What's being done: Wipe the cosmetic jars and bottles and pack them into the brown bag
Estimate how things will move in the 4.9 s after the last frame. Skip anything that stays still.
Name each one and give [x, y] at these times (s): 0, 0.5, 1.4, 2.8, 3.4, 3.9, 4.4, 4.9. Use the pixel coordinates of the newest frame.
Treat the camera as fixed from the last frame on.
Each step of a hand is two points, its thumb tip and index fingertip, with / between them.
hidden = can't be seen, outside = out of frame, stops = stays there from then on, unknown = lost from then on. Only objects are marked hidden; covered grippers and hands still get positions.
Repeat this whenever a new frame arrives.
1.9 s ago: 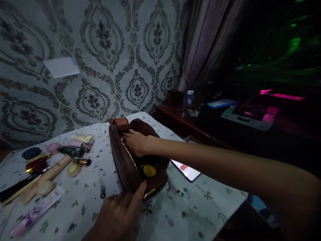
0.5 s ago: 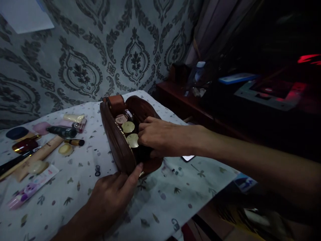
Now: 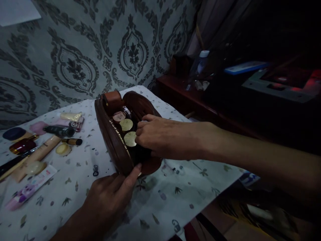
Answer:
small yellow cosmetic jar: [63, 149] [63, 149] hidden [76, 190] [85, 184] [84, 181] [84, 185] [83, 184]
white wipe: hidden hidden hidden [68, 220] [80, 213] [70, 195] [58, 200] [54, 202]
left hand: [126, 183]/[140, 166] [116, 198]/[129, 182] [68, 150]/[67, 149] [58, 177]/[85, 168] [66, 174]/[84, 161] [65, 200]/[72, 178] [59, 196]/[67, 192] [52, 203]/[72, 189]
right hand: [147, 148]/[152, 153] [146, 142]/[147, 144] [85, 213]/[82, 217] [60, 219]/[76, 187] [64, 216]/[76, 185] [64, 207]/[78, 182] [67, 214]/[75, 189] [68, 209]/[69, 187]

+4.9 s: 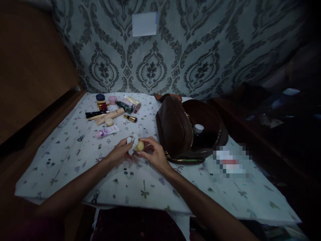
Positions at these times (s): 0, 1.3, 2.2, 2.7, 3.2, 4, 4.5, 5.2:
white wipe: [133, 143] [132, 145] [131, 146] [131, 146] [131, 145] [136, 149] stops
left hand: [138, 142]/[138, 143] [139, 145]/[138, 146] [137, 141]/[135, 149] [137, 140]/[135, 148] [137, 141]/[135, 147] [137, 151]/[140, 140] [137, 150]/[138, 146] [139, 153]/[140, 143]

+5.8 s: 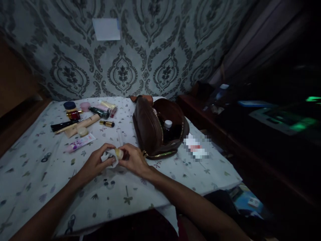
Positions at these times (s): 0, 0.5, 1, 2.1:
small yellow cosmetic jar: [119, 154] [119, 156] [165, 158] hidden
right hand: [117, 160]/[117, 153] [115, 169]/[118, 157] [163, 172]/[160, 151] [167, 136]/[168, 136]

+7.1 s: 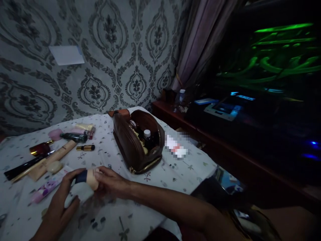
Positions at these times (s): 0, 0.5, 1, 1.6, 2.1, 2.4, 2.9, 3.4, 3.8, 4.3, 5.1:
cream jar with navy lid: [87, 179] [84, 199] [91, 173] [91, 186] [93, 180] [88, 185] [90, 178] [90, 177] [91, 178] [89, 176] [91, 179]
white wipe: [79, 194] [72, 199] [83, 198] [93, 205] [81, 193] [76, 193] [73, 190] [81, 195] [83, 201] [83, 196] [80, 204]
left hand: [80, 189]/[83, 171] [78, 190]/[84, 180] [92, 184]/[92, 169] [93, 203]/[89, 174] [87, 185]/[90, 174] [85, 188]/[88, 176] [74, 181]/[79, 173] [86, 196]/[85, 171] [90, 194]/[85, 170] [85, 189]/[85, 171] [87, 194]/[87, 168]
right hand: [91, 174]/[90, 177] [89, 210]/[83, 190] [91, 186]/[96, 167] [91, 174]/[91, 183] [89, 188]/[91, 173] [88, 196]/[85, 179] [87, 185]/[91, 169] [89, 180]/[91, 171] [88, 187]/[91, 170] [91, 188]/[87, 169] [94, 173]/[96, 177]

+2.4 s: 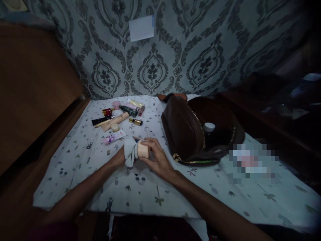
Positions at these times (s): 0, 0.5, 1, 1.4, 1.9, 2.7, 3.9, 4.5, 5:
white wipe: [130, 151] [128, 148] [136, 155] [135, 159] [134, 156] [132, 160] [135, 162] [136, 163] [128, 152]
left hand: [137, 151]/[140, 143] [130, 143]/[132, 138] [140, 157]/[139, 139] [140, 157]/[138, 138] [136, 151]/[137, 139] [139, 156]/[139, 137] [140, 158]/[143, 141] [142, 160]/[144, 142] [131, 142]/[134, 139]
right hand: [140, 157]/[140, 145] [143, 150]/[144, 139] [144, 147]/[143, 141] [142, 151]/[143, 139] [143, 153]/[142, 138] [147, 143]/[145, 148] [147, 142]/[145, 150] [146, 147]/[142, 147] [140, 165]/[140, 147]

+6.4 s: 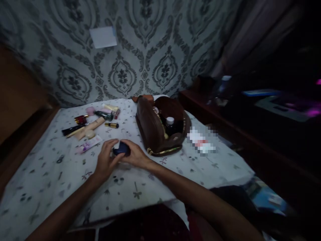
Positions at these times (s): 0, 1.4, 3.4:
cream jar with navy lid: [121, 149] [124, 147] [114, 152]
white wipe: [116, 145] [116, 151] [106, 145]
left hand: [121, 152]/[119, 141] [111, 156]/[118, 146] [104, 140]/[111, 142]
right hand: [116, 160]/[117, 142] [122, 156]/[120, 140] [112, 163]/[119, 149]

